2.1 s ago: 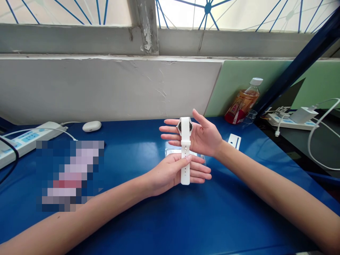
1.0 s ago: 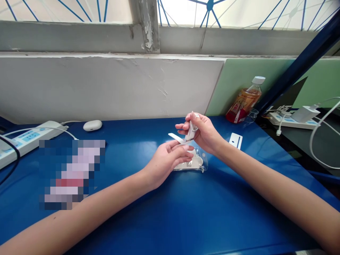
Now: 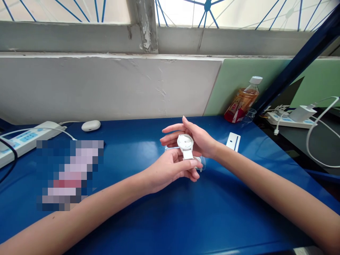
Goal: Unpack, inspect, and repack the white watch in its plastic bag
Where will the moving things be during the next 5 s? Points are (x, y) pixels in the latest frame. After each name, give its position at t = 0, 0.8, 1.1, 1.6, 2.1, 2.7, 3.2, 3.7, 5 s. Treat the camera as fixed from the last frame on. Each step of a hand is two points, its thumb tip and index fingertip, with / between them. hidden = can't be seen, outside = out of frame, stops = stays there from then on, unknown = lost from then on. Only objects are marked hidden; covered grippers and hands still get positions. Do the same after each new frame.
white wristwatch: (186, 145) (184, 144) (184, 144) (178, 136) (191, 152) (195, 150) (200, 149) (204, 148) (193, 158)
clear plastic bag with white paper insert: (195, 159) (195, 159) (195, 159) (195, 159) (195, 159) (195, 159) (195, 159) (189, 160) (183, 160)
left hand: (203, 164)/(203, 159) (197, 151)/(199, 157) (195, 151)/(199, 158) (189, 146)/(189, 152) (184, 161)/(191, 152) (133, 138)/(115, 125) (177, 175)/(178, 152) (182, 164)/(181, 148) (181, 168)/(179, 150)
right hand: (182, 113)/(164, 132) (198, 101)/(167, 122) (198, 100)/(168, 123) (184, 116)/(176, 122) (193, 149)/(189, 149) (200, 148)/(194, 146) (206, 144)/(200, 146) (211, 141)/(207, 144) (198, 161)/(192, 160)

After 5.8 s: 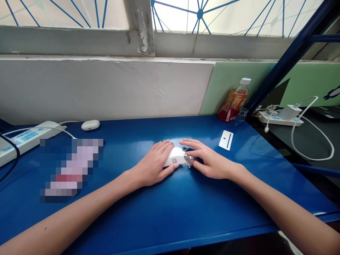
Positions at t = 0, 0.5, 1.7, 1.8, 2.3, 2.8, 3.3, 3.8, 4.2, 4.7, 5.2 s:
clear plastic bag with white paper insert: (177, 156) (182, 159) (178, 157) (178, 158) (179, 157) (180, 152) (187, 159) (184, 162) (182, 160) stops
left hand: (178, 165)/(178, 149) (179, 168)/(178, 148) (177, 165)/(176, 147) (177, 165)/(177, 147) (179, 169)/(180, 149) (171, 159)/(177, 140) (168, 156)/(171, 134) (181, 179)/(181, 147) (183, 180)/(180, 145) stops
right hand: (192, 161)/(184, 164) (196, 149)/(192, 151) (180, 180)/(181, 153) (179, 184)/(180, 155) (193, 150)/(183, 146) (194, 150)/(189, 148) (192, 142)/(189, 145) (188, 163)/(182, 146) (190, 177)/(184, 143) stops

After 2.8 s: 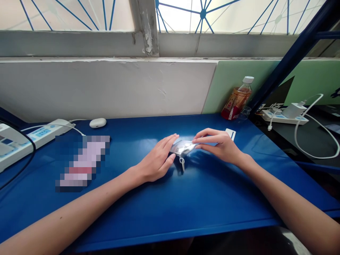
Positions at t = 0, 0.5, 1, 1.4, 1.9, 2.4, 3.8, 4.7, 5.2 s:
white wristwatch: hidden (191, 150) (186, 153) (185, 152) stops
clear plastic bag with white paper insert: (183, 148) (190, 155) (187, 158) (185, 156) (185, 156) (185, 156) (180, 153) stops
left hand: (174, 154)/(180, 137) (172, 152)/(175, 131) (184, 174)/(184, 144) (186, 175)/(183, 142) (183, 176)/(182, 142) (184, 176)/(182, 141) (175, 167)/(172, 142) stops
right hand: (197, 146)/(192, 144) (195, 138)/(192, 141) (191, 159)/(185, 143) (193, 173)/(187, 140) (194, 175)/(187, 138) (194, 175)/(187, 138) (195, 169)/(187, 143) (195, 169)/(187, 141) (195, 166)/(188, 140)

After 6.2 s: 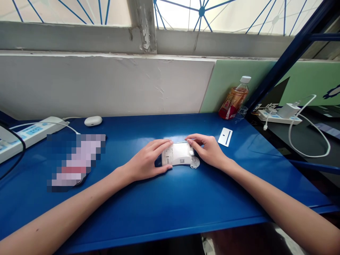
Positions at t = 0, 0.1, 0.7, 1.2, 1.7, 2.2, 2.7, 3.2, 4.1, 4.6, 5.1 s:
white wristwatch: hidden hidden hidden hidden hidden hidden hidden hidden (191, 150) (198, 147) (207, 133)
left hand: (171, 166)/(174, 143) (170, 164)/(173, 143) (169, 160)/(171, 142) (170, 159)/(175, 142) (171, 160)/(175, 143) (167, 158)/(172, 144) (173, 166)/(170, 142) (173, 162)/(171, 144) stops
right hand: (189, 140)/(185, 141) (187, 144)/(183, 135) (187, 163)/(183, 145) (185, 156)/(182, 142) (191, 152)/(181, 148) (192, 146)/(189, 147) (188, 153)/(182, 145) (185, 155)/(180, 148) (187, 159)/(185, 150) (199, 151)/(197, 146) (211, 135)/(210, 131)

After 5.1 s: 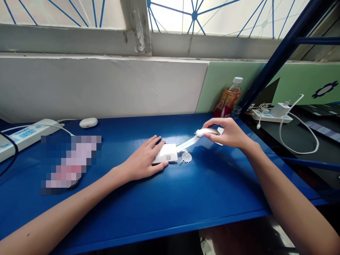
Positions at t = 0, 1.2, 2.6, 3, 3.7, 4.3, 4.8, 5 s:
white wristwatch: (202, 133) (185, 142) (176, 136) (175, 137) (176, 136) (175, 136) (175, 135) (177, 137)
clear plastic bag with white paper insert: (168, 154) (156, 147) stops
left hand: (167, 163)/(166, 143) (180, 148)/(184, 151) (179, 145)/(192, 154) (179, 144)/(194, 157) (179, 143)/(190, 150) (179, 143)/(190, 150) (180, 141)/(189, 147) (183, 143)/(194, 154)
right hand: (205, 134)/(204, 131) (184, 153)/(177, 136) (177, 113)/(157, 121) (179, 111)/(157, 123) (182, 109)/(159, 121) (179, 117)/(158, 121) (175, 114)/(173, 118) (170, 122)/(159, 122)

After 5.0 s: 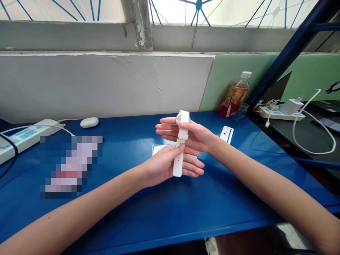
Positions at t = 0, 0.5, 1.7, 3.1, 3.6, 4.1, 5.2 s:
white wristwatch: (182, 137) (184, 136) (187, 129) (181, 136) (171, 120) (182, 143) (188, 146)
clear plastic bag with white paper insert: (159, 149) (159, 149) (159, 149) (159, 149) (159, 149) (159, 149) (174, 153)
left hand: (188, 144)/(200, 156) (191, 147)/(199, 152) (179, 135)/(198, 152) (190, 142)/(192, 151) (179, 130)/(180, 133) (177, 149)/(182, 142) (181, 162)/(176, 144)
right hand: (174, 121)/(163, 121) (178, 116)/(163, 116) (189, 105)/(179, 113) (182, 108)/(164, 119) (185, 111)/(176, 114) (187, 141)/(183, 137) (193, 142)/(188, 140)

